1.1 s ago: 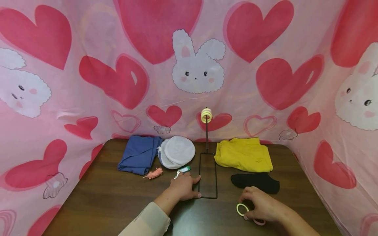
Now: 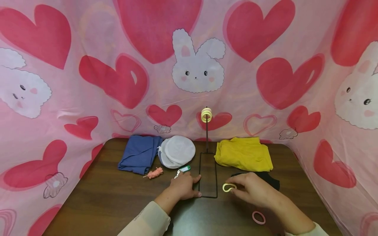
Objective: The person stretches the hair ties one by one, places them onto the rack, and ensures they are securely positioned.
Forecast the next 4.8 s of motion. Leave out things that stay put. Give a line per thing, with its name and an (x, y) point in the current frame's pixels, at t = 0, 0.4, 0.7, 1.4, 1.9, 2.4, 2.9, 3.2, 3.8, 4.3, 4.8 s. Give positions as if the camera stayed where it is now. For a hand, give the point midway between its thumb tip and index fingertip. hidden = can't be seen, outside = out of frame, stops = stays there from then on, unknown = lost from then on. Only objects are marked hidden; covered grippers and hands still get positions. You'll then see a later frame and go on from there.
yellow hair tie: (229, 187) (222, 173) (215, 167) (211, 151) (210, 141) (209, 127) (207, 116) stops
right hand: (229, 190) (222, 176) (216, 170) (213, 155) (211, 144) (209, 129) (209, 117) (213, 125) (224, 154) (238, 185) (249, 207)

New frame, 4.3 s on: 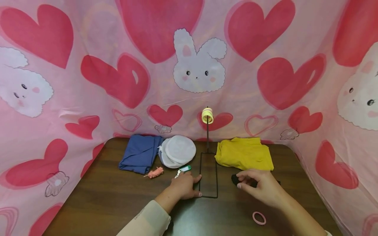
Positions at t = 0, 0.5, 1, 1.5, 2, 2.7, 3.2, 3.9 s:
pink hair tie: (259, 218) (259, 218) (259, 217) (257, 216) (259, 217) (235, 181) (217, 164) (212, 144)
right hand: (238, 185) (250, 207) (258, 223) (256, 221) (260, 222) (235, 186) (218, 167) (212, 147)

